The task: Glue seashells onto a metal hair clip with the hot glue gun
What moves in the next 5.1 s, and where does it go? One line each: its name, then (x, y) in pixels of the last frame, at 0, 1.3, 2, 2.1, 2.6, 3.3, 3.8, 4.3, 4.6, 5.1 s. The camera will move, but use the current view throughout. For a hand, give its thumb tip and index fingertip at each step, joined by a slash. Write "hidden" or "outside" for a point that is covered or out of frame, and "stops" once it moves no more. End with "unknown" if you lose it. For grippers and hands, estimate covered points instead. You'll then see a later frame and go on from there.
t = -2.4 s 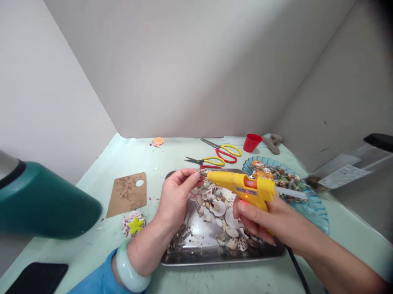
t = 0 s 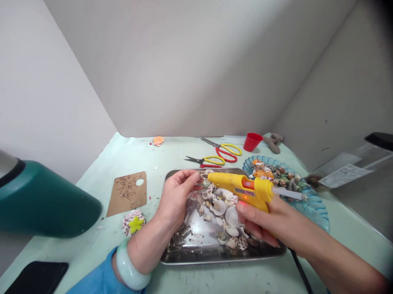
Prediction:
yellow hot glue gun: (249, 189) (249, 190) (249, 191) (249, 191) (253, 191) (254, 192) (254, 193) (260, 183) (233, 197) (231, 199)
right hand: (232, 207)/(252, 231) (231, 205)/(254, 233) (232, 206)/(253, 231) (232, 206)/(252, 232) (236, 204)/(255, 232) (236, 206)/(256, 233) (236, 207)/(258, 235) (240, 198)/(262, 220) (246, 205)/(246, 200) (242, 205)/(247, 200)

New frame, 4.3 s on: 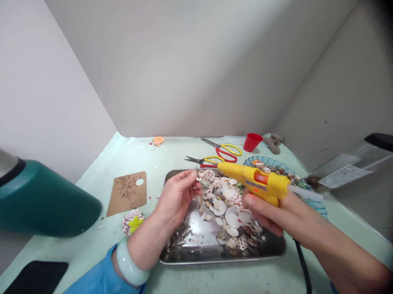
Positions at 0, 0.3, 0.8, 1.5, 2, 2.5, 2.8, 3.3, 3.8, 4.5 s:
yellow hot glue gun: (261, 183) (234, 197) (232, 199) (229, 191) stops
metal hair clip with seashells: (200, 174) (200, 174) (205, 179) (222, 194) (224, 195) (223, 197) (223, 198) (222, 199) (223, 199) (224, 202)
left hand: (199, 172)/(199, 176) (200, 172)/(199, 177) (205, 177)/(204, 180) (221, 190)/(219, 196) (222, 191)/(221, 198) (223, 190)/(221, 199) (223, 190)/(219, 198) (224, 193)/(220, 201) (225, 195)/(220, 202) (224, 198)/(220, 204)
right hand: (241, 198)/(262, 220) (246, 205)/(246, 200) (242, 206)/(247, 200) (235, 199)/(228, 190) (234, 202)/(226, 196) (232, 204)/(230, 200) (232, 205)/(229, 200) (231, 204)/(227, 200) (231, 206)/(226, 199) (231, 206)/(230, 208)

